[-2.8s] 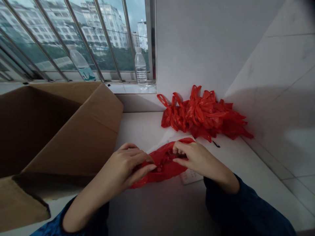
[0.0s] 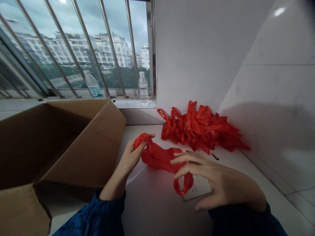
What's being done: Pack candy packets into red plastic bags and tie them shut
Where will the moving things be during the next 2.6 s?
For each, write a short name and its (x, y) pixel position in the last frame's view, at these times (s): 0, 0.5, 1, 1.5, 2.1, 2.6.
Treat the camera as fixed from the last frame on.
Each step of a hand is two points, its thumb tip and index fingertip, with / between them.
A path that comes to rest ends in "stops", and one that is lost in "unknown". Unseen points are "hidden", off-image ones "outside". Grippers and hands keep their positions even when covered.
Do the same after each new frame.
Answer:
red plastic bag: (161, 159) (158, 162) (162, 168) (158, 167) (158, 167) (166, 162)
left hand: (147, 139)/(153, 138) (147, 140)/(145, 140) (168, 158)/(170, 147) (162, 150)/(159, 142) (159, 144)/(158, 142) (147, 137)/(144, 134)
right hand: (194, 211)/(176, 183) (179, 137)/(176, 137) (161, 143)/(157, 132) (165, 144)/(164, 153) (169, 150)/(173, 152) (182, 161)/(186, 160)

